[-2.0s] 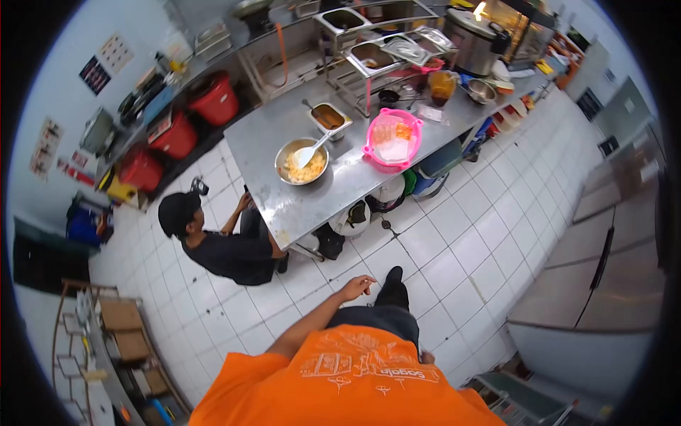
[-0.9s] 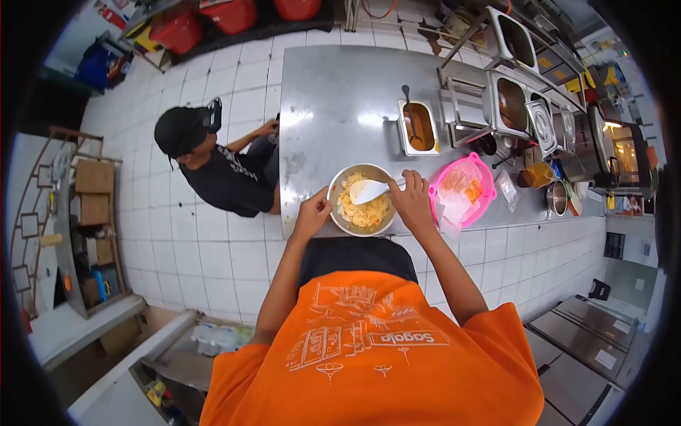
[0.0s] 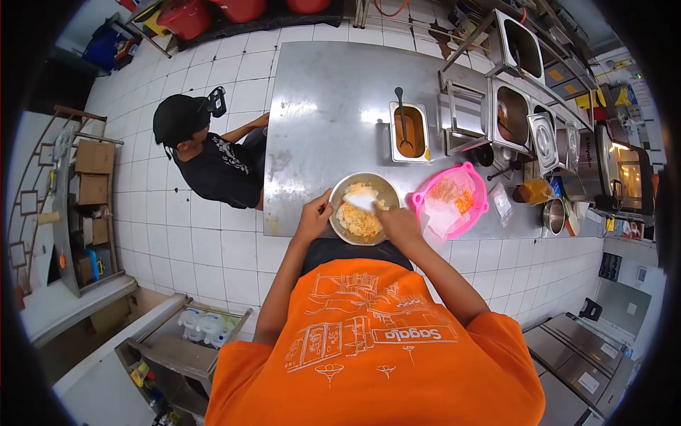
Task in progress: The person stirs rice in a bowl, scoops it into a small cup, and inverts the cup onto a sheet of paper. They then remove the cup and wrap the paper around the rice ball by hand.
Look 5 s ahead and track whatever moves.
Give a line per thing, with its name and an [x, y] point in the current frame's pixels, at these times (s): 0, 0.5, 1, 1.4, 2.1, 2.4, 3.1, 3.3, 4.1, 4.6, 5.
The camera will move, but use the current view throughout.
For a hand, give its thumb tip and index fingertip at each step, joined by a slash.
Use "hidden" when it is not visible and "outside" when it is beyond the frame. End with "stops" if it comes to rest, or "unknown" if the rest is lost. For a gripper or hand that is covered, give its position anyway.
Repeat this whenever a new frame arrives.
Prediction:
white rice paddle: [368, 202] [367, 226] [375, 240] [371, 230] [356, 231] [358, 236] [366, 231] [368, 238] [383, 199] [372, 227] [363, 229]
left hand: [330, 205]/[331, 188] [334, 211]/[335, 194] [334, 214]/[334, 195] [334, 213]/[333, 196] [337, 220]/[336, 203] [335, 224]/[336, 200] [337, 224]/[335, 195] [338, 225]/[335, 198] [342, 227]/[330, 198] [343, 228]/[337, 201] [341, 233]/[335, 204]
right hand: [384, 222]/[378, 210] [378, 237]/[382, 235] [381, 248]/[387, 246] [383, 242]/[383, 235] [372, 246]/[372, 244] [372, 250]/[371, 243] [379, 245]/[386, 245] [382, 250]/[389, 249] [388, 218]/[388, 212] [387, 240]/[384, 231] [377, 243]/[375, 234]

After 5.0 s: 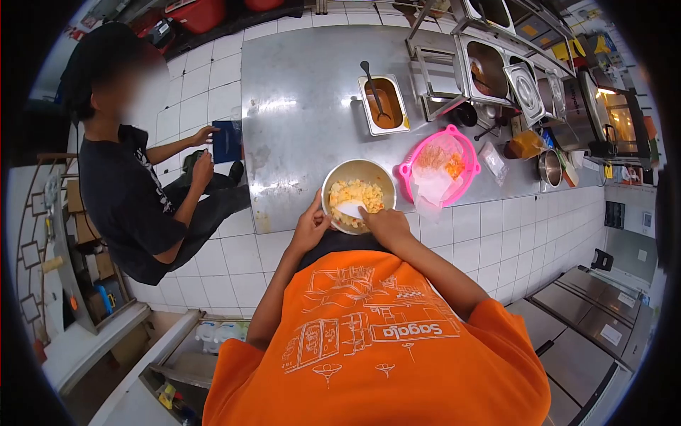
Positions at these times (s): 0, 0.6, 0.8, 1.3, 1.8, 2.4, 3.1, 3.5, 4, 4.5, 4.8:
metal mixing bowl of rice: [359, 196] [356, 197] [353, 197] [355, 199] [354, 193] [355, 190] [358, 192] [359, 191] [362, 187] [352, 183] [356, 184]
white rice paddle: [353, 210] [351, 206] [357, 185] [375, 205] [382, 188] [369, 198] [360, 213] [355, 189] [359, 198] [362, 191] [432, 181]
left hand: [331, 218]/[320, 190] [328, 217]/[317, 190] [328, 214]/[316, 187] [327, 215]/[318, 187] [329, 215]/[318, 183] [330, 211]/[320, 183] [328, 211]/[317, 186] [328, 205]/[321, 180] [332, 203]/[324, 177] [325, 204]/[309, 183] [332, 208]/[313, 188]
right hand: [369, 221]/[366, 213] [370, 216]/[368, 210] [383, 204]/[371, 192] [399, 214]/[385, 199] [401, 212]/[397, 204] [374, 196]/[369, 196] [380, 224]/[374, 220] [378, 206]/[366, 193] [380, 212]/[369, 204] [376, 209]/[367, 197] [467, 176]/[472, 175]

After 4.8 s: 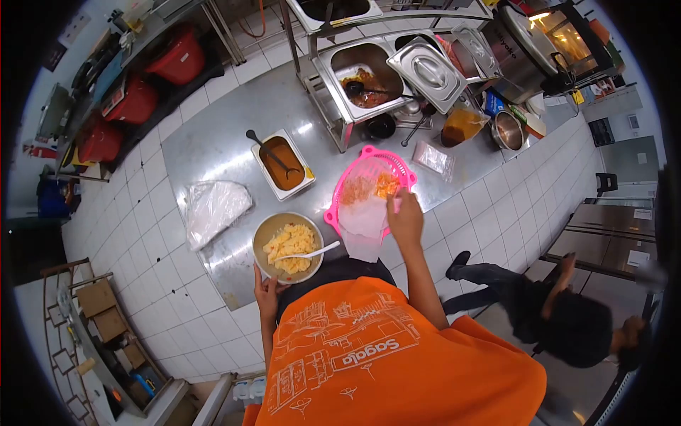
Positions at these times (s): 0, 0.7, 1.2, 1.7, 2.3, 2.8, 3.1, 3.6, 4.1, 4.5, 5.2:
metal mixing bowl of rice: [288, 247] [329, 222] stops
pink plastic basket: [370, 195] [398, 187] stops
small steel sauce pan with spoon: [283, 164] [283, 164] [283, 164] [264, 152] outside outside outside outside stops
plastic bag of wrapping papers: [216, 210] [216, 210] [216, 210] [216, 210] [216, 210] [216, 210] [216, 210] [216, 210] [221, 213] [231, 234] [236, 238]
left hand: [274, 277]/[254, 263] [309, 253]/[289, 236] [268, 291]/[271, 278] [229, 312]/[229, 299] [221, 289]/[223, 284] [215, 291]/[223, 287] [216, 290]/[223, 286] [217, 290]/[214, 284] [199, 237]/[195, 236] [203, 256]/[206, 251] [205, 253]/[205, 251]
right hand: [391, 200]/[398, 196] [420, 204]/[426, 202] [285, 220]/[294, 190] [260, 184]/[272, 133] [371, 6]/outside outside [375, 1]/outside outside [239, 207]/[242, 192] [253, 205]/[251, 198] [258, 247]/[261, 244]

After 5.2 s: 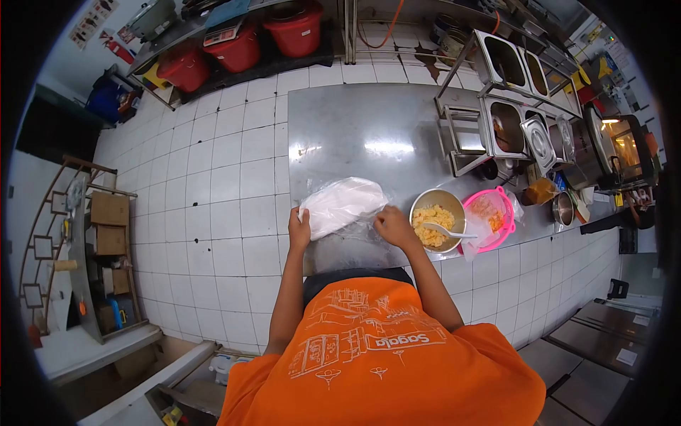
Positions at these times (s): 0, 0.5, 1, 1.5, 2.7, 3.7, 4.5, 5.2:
plastic bag of wrapping papers: [343, 208] [341, 207] [345, 208] [344, 214] [344, 216] [352, 196] [359, 207] [418, 129]
white paper sheet: hidden hidden hidden hidden hidden [383, 220] [466, 220] [449, 226]
left hand: [306, 208]/[303, 208] [307, 207]/[306, 207] [303, 210]/[309, 213] [308, 211]/[315, 216] [309, 212]/[316, 217] [321, 196]/[311, 186] [381, 224]/[379, 190] [465, 163]/[468, 157]
right hand: [375, 222]/[376, 221] [357, 220]/[355, 218] [363, 224]/[364, 221] [346, 211]/[344, 204] [351, 204]/[350, 197] [398, 224]/[393, 221] [509, 234]/[517, 229] [470, 213]/[469, 208]

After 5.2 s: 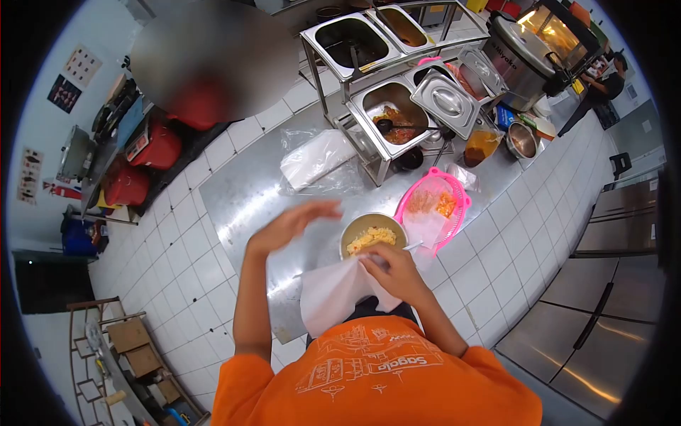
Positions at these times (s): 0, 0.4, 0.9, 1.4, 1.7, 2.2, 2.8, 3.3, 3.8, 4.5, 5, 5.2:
white rice paddle: [411, 246] [411, 246] [411, 246] [411, 246] [411, 246] [401, 249] [390, 252] [396, 232] [391, 253] [394, 248] [403, 251] [405, 237]
white paper sheet: [338, 292] [234, 293] [288, 278] [295, 292] [305, 311] stops
small black cup: [410, 159] [410, 159] [410, 159] [410, 159] [408, 157] [378, 247] [324, 262] [346, 238] [348, 245] [342, 263] [385, 257] [370, 248]
left hand: [318, 226]/[335, 202] [206, 291]/[204, 282] [290, 323]/[281, 307] [296, 304]/[281, 275] [291, 284]/[279, 262] [373, 260]/[361, 231] [347, 262]/[312, 248] [352, 249]/[331, 231] [348, 256]/[333, 238] [359, 274]/[331, 248] [392, 278]/[375, 238] [383, 270]/[364, 231]
right hand: [364, 260]/[363, 253] [281, 279]/[276, 276] [314, 303]/[312, 294] [316, 272]/[311, 255] [412, 177]/[413, 170] [403, 258]/[399, 255] [417, 255]/[415, 247] [406, 240]/[408, 239] [384, 256]/[392, 251] [406, 249]/[410, 250] [410, 244]/[412, 241] [422, 239]/[426, 236]

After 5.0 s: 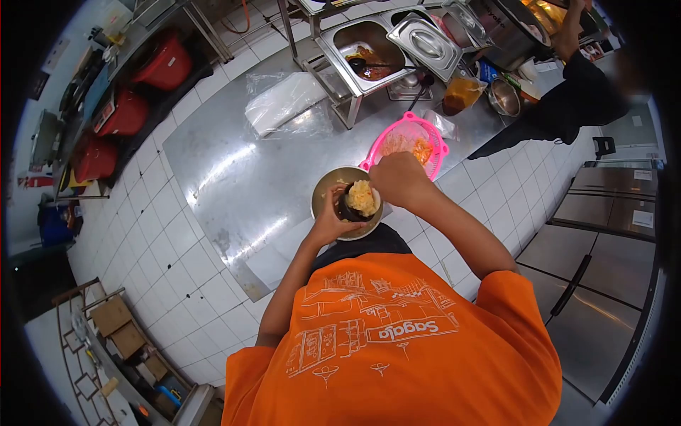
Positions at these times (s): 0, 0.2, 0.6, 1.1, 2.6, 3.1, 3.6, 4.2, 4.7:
white rice paddle: [376, 196] [377, 180] [354, 187] [359, 193] [361, 188] [358, 201] [367, 195] [355, 184] [356, 176]
small black cup: [356, 202] [338, 193] [340, 187] [335, 188] [322, 191] [320, 193] [296, 203] [345, 189] [337, 200]
left hand: [364, 224]/[345, 181] [355, 215]/[333, 173] [360, 203]/[331, 169] [352, 203]/[320, 170] [340, 206]/[315, 172] [340, 205]/[313, 175] [316, 217]/[288, 184] [362, 200]/[340, 169] [347, 220]/[336, 175]
right hand: [384, 186]/[386, 183] [397, 178]/[402, 176] [375, 218]/[373, 210] [377, 226]/[369, 204] [375, 189]/[378, 189] [363, 203]/[367, 202] [381, 195]/[382, 195] [380, 219]/[372, 200] [391, 205]/[372, 185]

